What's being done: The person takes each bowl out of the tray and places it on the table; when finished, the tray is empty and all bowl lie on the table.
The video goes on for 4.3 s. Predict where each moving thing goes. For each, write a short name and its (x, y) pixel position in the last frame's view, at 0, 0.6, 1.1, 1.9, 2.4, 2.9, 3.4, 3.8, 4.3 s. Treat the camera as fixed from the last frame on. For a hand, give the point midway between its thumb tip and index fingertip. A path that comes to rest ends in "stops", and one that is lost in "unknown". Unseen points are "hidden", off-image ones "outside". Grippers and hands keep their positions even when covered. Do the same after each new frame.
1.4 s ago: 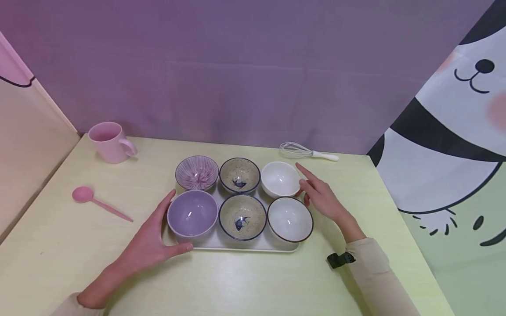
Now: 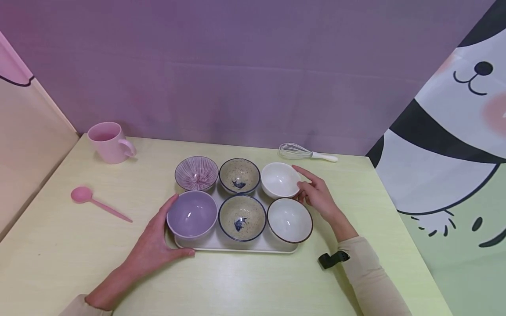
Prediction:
small plain white bowl: (280, 180) (286, 177) (306, 175) (343, 173) (357, 176) (371, 177) (378, 179) stops
right hand: (304, 175) (309, 171) (329, 170) (367, 173) (381, 177) (394, 181) (398, 183) stops

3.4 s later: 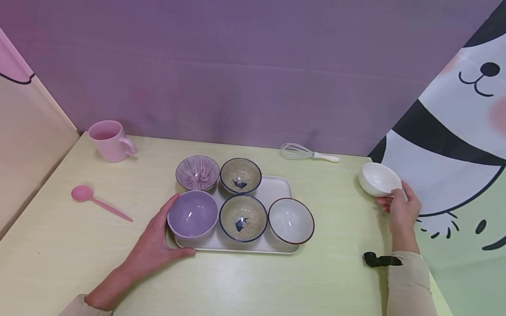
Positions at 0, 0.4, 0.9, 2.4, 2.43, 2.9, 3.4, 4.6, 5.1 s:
right hand: (401, 184) (403, 185) (404, 185) (384, 180) (383, 180) (365, 186) (342, 196) (312, 210) (313, 210)

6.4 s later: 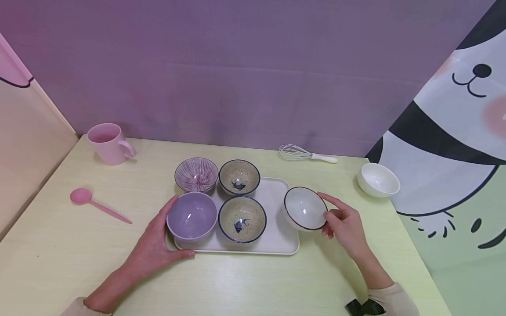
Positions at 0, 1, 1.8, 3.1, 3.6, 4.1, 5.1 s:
white bowl with brown rim: (305, 209) (334, 192) (342, 184) (342, 176) stops
right hand: (329, 203) (358, 193) (367, 185) (364, 180) (364, 179) (364, 178) (360, 174)

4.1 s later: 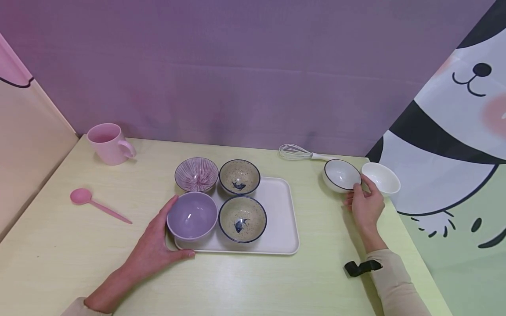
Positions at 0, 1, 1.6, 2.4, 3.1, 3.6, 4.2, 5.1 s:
right hand: (365, 178) (361, 173) (335, 177) (313, 189) (290, 203) (272, 213) stops

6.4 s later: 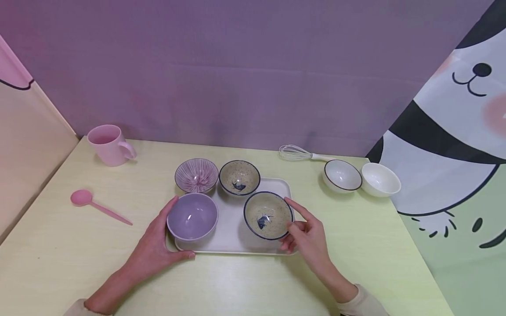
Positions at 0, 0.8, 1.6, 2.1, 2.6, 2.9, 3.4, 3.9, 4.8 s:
beige bowl with blue fish: (268, 216) (294, 210) (315, 206) (313, 200) (310, 193) (309, 189) (307, 182) (305, 175) (305, 175)
right hand: (295, 210) (320, 207) (339, 206) (337, 201) (335, 194) (332, 190) (329, 184) (326, 178) (328, 175)

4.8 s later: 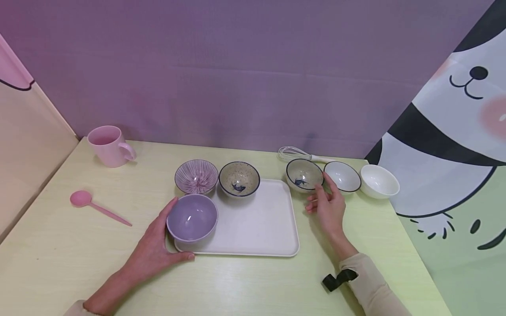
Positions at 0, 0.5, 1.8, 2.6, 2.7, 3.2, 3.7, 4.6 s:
plain purple bowl: (192, 219) (192, 219) (192, 219) (192, 219) (192, 219) (192, 219) (192, 218) (215, 217)
right hand: (327, 177) (321, 182) (254, 202) (231, 206) (230, 205) (225, 205) (223, 207) (247, 206)

